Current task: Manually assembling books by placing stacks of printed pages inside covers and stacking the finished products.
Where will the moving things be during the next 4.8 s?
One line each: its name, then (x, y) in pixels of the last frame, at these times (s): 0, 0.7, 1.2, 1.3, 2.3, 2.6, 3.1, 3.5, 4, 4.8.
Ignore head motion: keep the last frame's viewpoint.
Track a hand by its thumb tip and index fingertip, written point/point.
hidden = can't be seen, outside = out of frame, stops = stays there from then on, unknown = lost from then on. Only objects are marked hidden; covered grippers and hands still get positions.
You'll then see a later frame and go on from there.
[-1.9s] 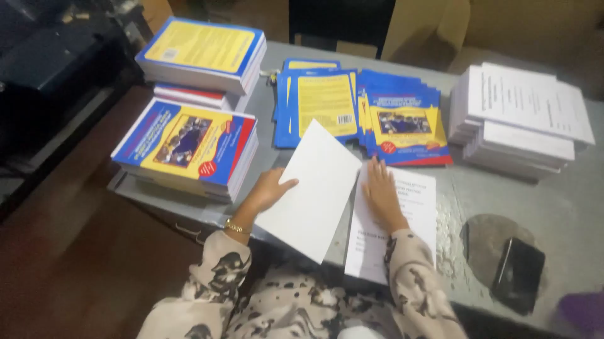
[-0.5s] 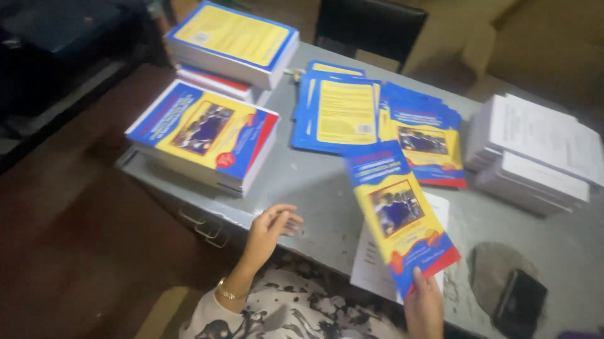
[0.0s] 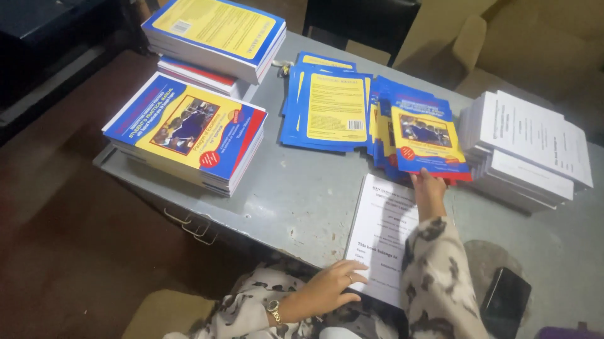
stack of white printed pages: (387, 240) (404, 249) (391, 311) (380, 312) (394, 242) (338, 310) (330, 287) (324, 285) stops
blue and yellow back cover with barcode: hidden hidden hidden hidden hidden (356, 239) (357, 233) (358, 232) (361, 229) (436, 241)
left hand: (359, 299)/(366, 285) (365, 293)/(367, 288) (296, 254)/(302, 281) (294, 253)/(302, 271) (331, 204)/(332, 192) (344, 186)/(355, 179) (359, 144)/(366, 167) (350, 170)/(351, 171) (345, 180)/(346, 171) (357, 255)/(360, 233)
right hand: (419, 167)/(428, 164) (409, 306)/(385, 301) outside/(416, 338) outside (430, 285)/(432, 280) (358, 295)/(356, 286) (349, 284)/(339, 269) (348, 286)/(341, 267) (349, 285)/(344, 267) (448, 302)/(442, 310)

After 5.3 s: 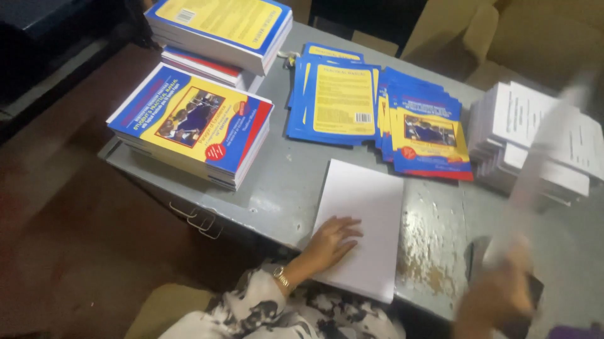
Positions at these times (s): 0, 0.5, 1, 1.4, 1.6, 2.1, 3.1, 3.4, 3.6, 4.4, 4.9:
stack of white printed pages: (361, 226) (334, 225) (358, 224) (374, 251) (380, 242) (387, 254) (386, 258) (478, 222) (570, 165) (559, 126) (523, 128)
blue and yellow back cover with barcode: (538, 169) (337, 100) stops
left hand: (355, 242)/(360, 236) (303, 254)/(298, 267) (332, 260)/(335, 269) (315, 231)/(303, 189) (322, 223)/(317, 212) (334, 230)/(329, 214) (338, 229)/(345, 214) (326, 212)/(331, 206) (331, 222)/(334, 215) (332, 220)/(332, 220) (335, 224)/(335, 223)
right hand: (490, 235)/(524, 238) (316, 139)/(322, 122) (367, 271)/(353, 255) (449, 277)/(452, 268) (443, 275)/(451, 267) (425, 274)/(443, 264) (443, 294)/(436, 273) (523, 278)/(510, 263) (581, 220)/(581, 211) (564, 156)/(558, 161) (501, 207)/(501, 182)

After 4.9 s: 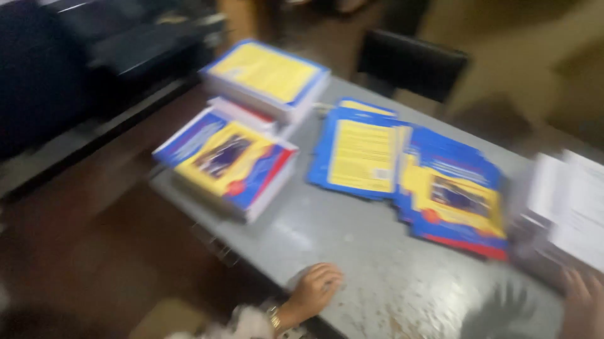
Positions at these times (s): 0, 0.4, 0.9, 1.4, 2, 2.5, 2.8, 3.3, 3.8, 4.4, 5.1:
blue and yellow front cover with photo: (224, 155) (224, 155) (224, 155) (232, 148) (230, 151) (229, 150) (226, 150) (223, 153) (233, 162) (292, 244) (388, 295)
stack of white printed pages: hidden hidden hidden hidden hidden (261, 191) (258, 179) (257, 182) (261, 200) (228, 215) (409, 265)
left hand: (340, 280)/(341, 279) (269, 222)/(265, 209) (256, 198)/(256, 189) (258, 199)/(252, 194) (259, 198)/(255, 190) (255, 189)/(255, 184) (250, 183)/(249, 178) (248, 186)/(248, 180) (258, 198)/(257, 194) (191, 225)/(213, 233) (328, 271)/(330, 246)
right hand: (551, 302)/(551, 271) (401, 294)/(395, 291) (315, 240)/(311, 231) (280, 195)/(279, 198) (276, 184)/(275, 196) (276, 190)/(277, 196) (250, 209)/(246, 192) (254, 205)/(251, 198) (287, 178)/(268, 199) (339, 287)/(334, 282) outside

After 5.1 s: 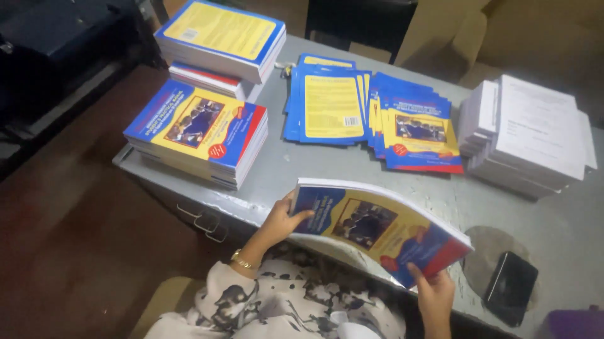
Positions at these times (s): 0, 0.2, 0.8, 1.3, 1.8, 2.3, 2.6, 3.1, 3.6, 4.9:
blue and yellow front cover with photo: (368, 224) (372, 234) (374, 230) (370, 237) (396, 231) (391, 231) (391, 231) (394, 230) (394, 212) (321, 174)
stack of white printed pages: (382, 190) (384, 219) (390, 214) hidden hidden hidden hidden (398, 240) stops
left hand: (313, 213)/(310, 192) (322, 211)/(318, 194) (321, 208)/(320, 199) (323, 209)/(329, 202) (359, 230)/(355, 212) (376, 300)/(380, 267) (378, 298)/(381, 267) (380, 271)/(383, 268) (355, 250)/(352, 251) (284, 179)/(279, 198)
right hand: (409, 267)/(415, 264) (417, 256)/(435, 244) (426, 252)/(435, 248) (425, 274)/(425, 259) (399, 284)/(405, 285) (426, 307)/(424, 309) (423, 304)/(437, 297) (446, 302)/(449, 290) (404, 225)/(423, 216) (363, 193)/(376, 177)

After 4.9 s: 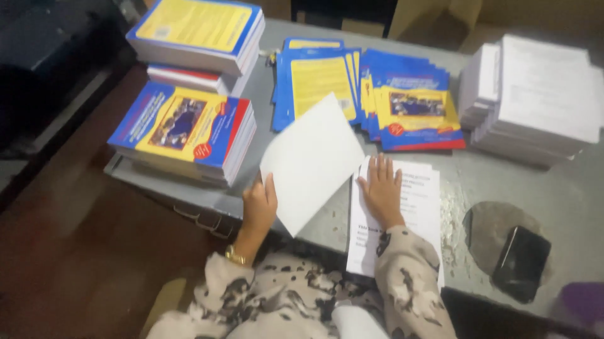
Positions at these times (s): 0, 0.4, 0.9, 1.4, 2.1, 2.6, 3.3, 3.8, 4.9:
blue and yellow front cover with photo: (311, 162) (282, 133) (319, 153) (428, 79) (412, 100) stops
stack of white printed pages: (398, 221) (398, 221) (398, 221) (398, 221) (398, 226) (398, 265) (381, 195) (374, 213) (331, 259)
left hand: (270, 173)/(269, 192) (247, 136)/(245, 150) (328, 207)/(342, 197) (348, 266)/(339, 288) (378, 279)/(382, 284) (293, 233)/(330, 253) (316, 198)/(315, 182) (322, 197)/(317, 180) (311, 136)/(319, 129)
right hand: (358, 177)/(371, 158) (358, 178)/(368, 160) (374, 206)/(351, 185) (465, 126)/(468, 117) (430, 300)/(412, 301) (433, 311)/(444, 298) (431, 230)/(441, 216) (414, 223)/(446, 198) (361, 233)/(345, 226)

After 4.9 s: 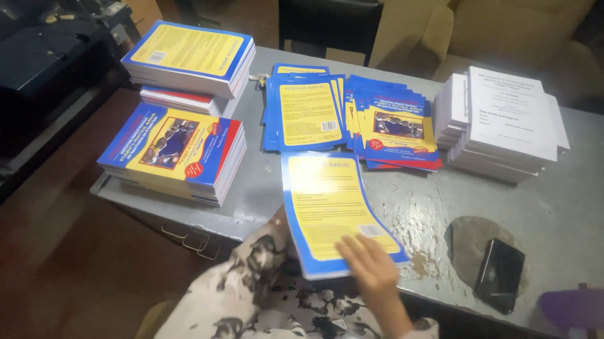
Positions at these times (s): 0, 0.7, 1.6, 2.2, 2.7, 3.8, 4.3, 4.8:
stack of white printed pages: (328, 277) (320, 206) (320, 206) (320, 206) (320, 206) (342, 233) (359, 235) (361, 238)
blue and yellow back cover with barcode: (332, 212) (336, 217) (356, 208) (429, 235) (394, 65) (311, 110) stops
left hand: (304, 158)/(312, 152) (324, 164)/(314, 167) (318, 211)/(331, 213) (339, 237)/(340, 218) (292, 228)/(287, 250) (291, 219)/(258, 190) (306, 219)/(303, 210) (302, 223)/(301, 217)
right hand: (355, 252)/(341, 245) (339, 270)/(323, 251) (340, 264)/(340, 254) (455, 286)/(468, 280) (362, 139)/(347, 126) (393, 254)/(391, 242) (411, 251)/(421, 244) (405, 253)/(412, 247)

